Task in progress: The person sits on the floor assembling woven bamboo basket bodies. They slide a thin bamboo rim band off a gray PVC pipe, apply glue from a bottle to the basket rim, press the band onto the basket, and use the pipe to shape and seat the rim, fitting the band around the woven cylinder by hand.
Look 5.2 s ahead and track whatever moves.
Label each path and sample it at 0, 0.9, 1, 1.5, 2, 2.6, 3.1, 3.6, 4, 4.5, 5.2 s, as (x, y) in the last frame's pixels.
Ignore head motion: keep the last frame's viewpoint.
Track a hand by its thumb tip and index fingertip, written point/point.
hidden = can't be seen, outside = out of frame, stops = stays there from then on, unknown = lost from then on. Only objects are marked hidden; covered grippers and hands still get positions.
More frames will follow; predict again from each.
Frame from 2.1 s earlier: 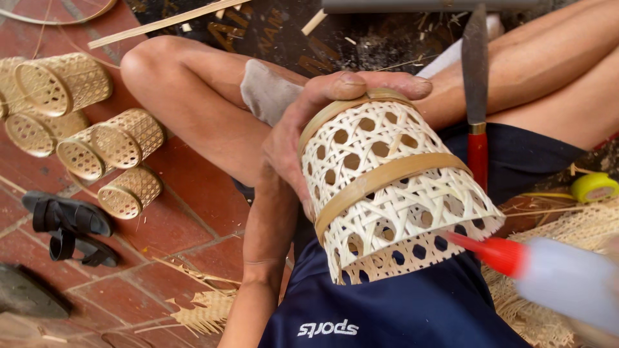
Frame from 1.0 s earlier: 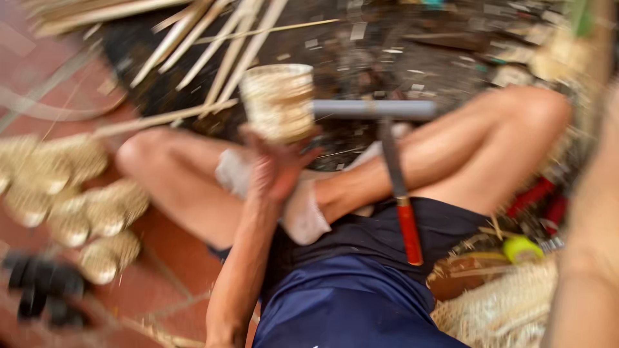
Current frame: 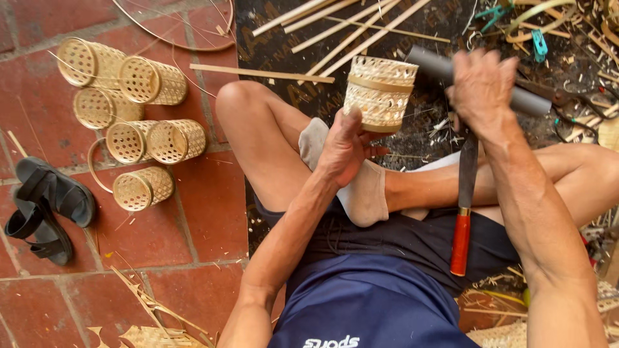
woven bamboo basket: (379, 93) (401, 109) (402, 109) (404, 108) (405, 108) (411, 101) stops
gray PVC pipe: (478, 81) (537, 86) stops
wide bamboo band: (379, 86) (400, 111) (400, 111) (403, 110) (403, 110) (426, 117) hidden hidden hidden hidden hidden
thin bamboo rim ring: hidden hidden hidden hidden hidden hidden hidden outside (436, 84) (429, 103) (406, 101)
left hand: (355, 115)/(368, 102) (383, 105)/(379, 96) (383, 105)/(380, 94) (384, 102)/(383, 95) (386, 106)/(384, 94) (404, 129)/(397, 116) (366, 79)/(369, 78) (373, 74)/(377, 72) (388, 87)/(398, 75) (395, 100)/(400, 83) (386, 95)/(382, 84)
right hand: (446, 87)/(461, 65) (423, 101)/(422, 99) (423, 103)/(423, 100) (427, 98)/(429, 101) (426, 106)/(429, 103) (449, 100)/(455, 108) unknown

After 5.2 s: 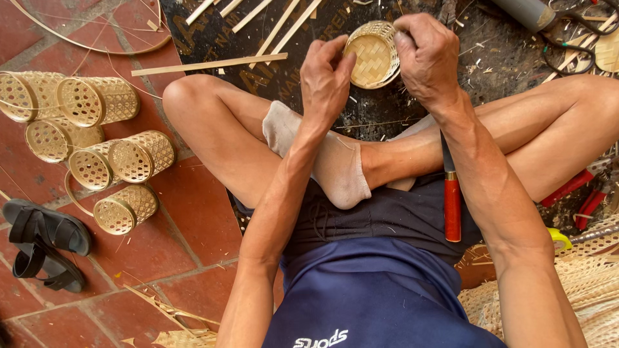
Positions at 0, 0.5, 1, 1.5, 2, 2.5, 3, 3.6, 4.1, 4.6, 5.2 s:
woven bamboo basket: (372, 55) (369, 50) (370, 55) (374, 60) (376, 65) (389, 90) (380, 134) (376, 132) (367, 151) (373, 51) (375, 61)
thin bamboo rim ring: (373, 53) (371, 47) (371, 50) (373, 59) (374, 61) (388, 81) (377, 124) (372, 133) (362, 135) (373, 49) (376, 61)
left hand: (351, 51)/(345, 39) (351, 29)/(353, 24) (352, 30)/(356, 26) (359, 96)/(359, 73) (358, 98)/(357, 93) (371, 145)/(369, 124) (373, 169)/(363, 151) (363, 184)/(380, 166) (360, 173)/(364, 158) (363, 88)/(372, 80) (358, 96)/(367, 86)
right hand: (400, 29)/(398, 30) (397, 20)/(398, 24) (392, 13)/(397, 36) (401, 88)/(401, 72) (394, 91)/(405, 89) (390, 133)/(426, 106) (400, 167)/(417, 139) (401, 178)/(404, 159) (386, 170)/(402, 155) (397, 79)/(401, 70) (363, 34)/(365, 35)

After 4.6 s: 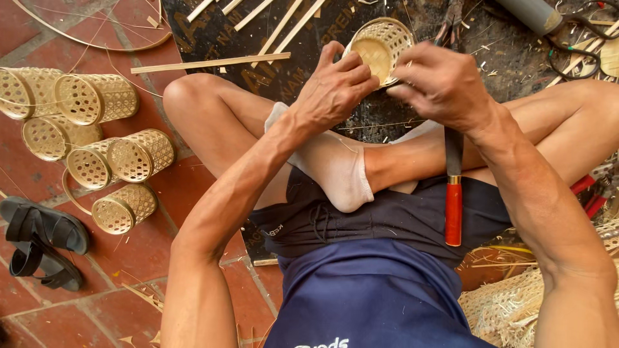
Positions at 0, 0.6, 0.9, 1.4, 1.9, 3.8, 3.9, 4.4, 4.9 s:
woven bamboo basket: (379, 53) (379, 63) (383, 59) (390, 58) (391, 45) stops
gray PVC pipe: (530, 13) (530, 13) (530, 13) (530, 13) (530, 13) (530, 13) (530, 13) outside outside
thin bamboo rim ring: (379, 52) (380, 63) (384, 59) (391, 58) (393, 42) stops
left hand: (367, 90)/(376, 82) (361, 97)/(371, 87) (365, 94)/(375, 85) (371, 92)/(381, 85) (378, 98)/(382, 81) (275, 200)/(268, 202) (328, 129)/(324, 127) outside outside
right hand: (402, 81)/(406, 72) (367, 34)/(369, 35) (401, 44)/(402, 47) (409, 64)/(411, 39) (435, 54)/(439, 35) unknown

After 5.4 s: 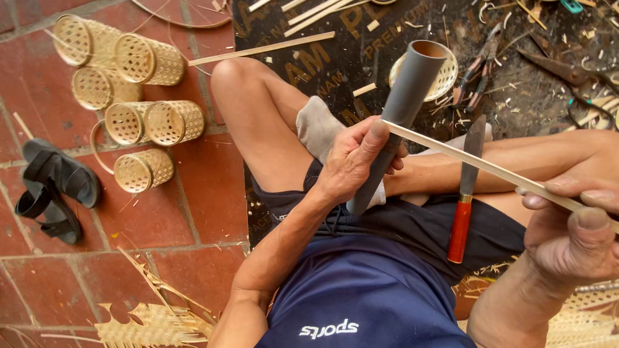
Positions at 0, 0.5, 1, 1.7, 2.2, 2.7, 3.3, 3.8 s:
gray PVC pipe: (397, 121) (393, 137) (387, 146) (338, 155) (336, 146) (316, 138) (387, 128) (409, 143)
long flat bamboo strip: (503, 174) (503, 196) (481, 201) (374, 109) (321, 63) stops
thin flexible bamboo strip: hidden hidden hidden hidden outside outside (503, 153) (483, 243)
left hand: (376, 126)/(397, 138) (376, 138)/(394, 157) (370, 159)/(398, 169) (327, 143)/(361, 146) (329, 142)/(366, 143) (312, 133)/(343, 127) (366, 145)/(401, 133) (382, 143)/(411, 167)
right hand: (589, 216)/(581, 202) (566, 227)/(567, 216) (546, 226)/(525, 227) (513, 57)/(517, 62) outside outside (535, 161)/(546, 150) (593, 335)/(565, 283)

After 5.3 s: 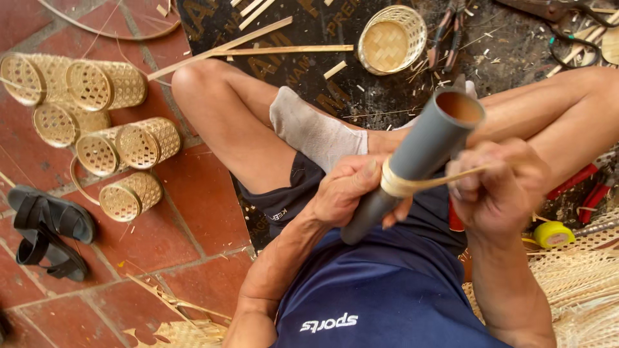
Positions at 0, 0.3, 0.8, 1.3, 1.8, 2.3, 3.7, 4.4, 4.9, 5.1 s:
gray PVC pipe: (411, 166) (437, 237) (355, 123) (386, 185) (355, 203) (338, 118) (219, 50) stops
thin flexible bamboo strip: (406, 182) (409, 229) (363, 120) (379, 192) (346, 205) (344, 132) (400, 150) (398, 117) (391, 44) (388, 47)
left hand: (372, 164)/(405, 190) (397, 221)/(427, 218) (360, 137)/(344, 108) (365, 181)/(384, 202) (345, 190)/(373, 199) (323, 135)/(334, 127) (389, 180)/(400, 154) (383, 167)/(394, 148) (380, 80)/(391, 63) (377, 86)/(386, 69)
right hand: (496, 164)/(481, 173) (433, 197)/(425, 194) (376, 127)/(394, 108) (386, 198)/(400, 151) (339, 205)/(346, 175) (370, 136)/(356, 105) (411, 181)/(416, 151) (422, 154)/(413, 146) (413, 68)/(405, 65) (415, 77)/(402, 70)

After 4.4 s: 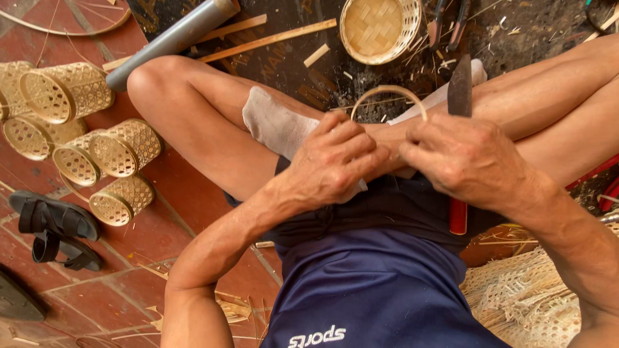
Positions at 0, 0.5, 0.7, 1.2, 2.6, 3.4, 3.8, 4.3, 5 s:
woven bamboo basket: (380, 26) (382, 9) (379, 15) (376, 16) (374, 16) (371, 33) (368, 39) (373, 21) (338, 152)
thin bamboo rim ring: (381, 24) (382, 9) (380, 14) (377, 14) (374, 14) (371, 31) (368, 36) (374, 19) (334, 150)
thin flexible bamboo strip: (389, 111) (380, 17) (378, 19) (375, 21) (374, 24) (371, 42) (369, 47) (376, 28) (347, 144)
left hand: (371, 171)/(383, 151) (369, 63)/(381, 42) (366, 69)/(375, 49) (365, 68)/(374, 49) (360, 72)/(360, 63) (358, 76)/(358, 66) (352, 78)/(357, 64) (360, 92)/(369, 64) (328, 186)/(351, 172)
right hand: (417, 154)/(406, 146) (408, 45)/(398, 43) (411, 57)/(395, 50) (402, 62)/(392, 52) (389, 61)/(392, 58) (396, 74)/(396, 64) (396, 65)/(408, 65) (398, 68)/(391, 56) (385, 175)/(366, 164)

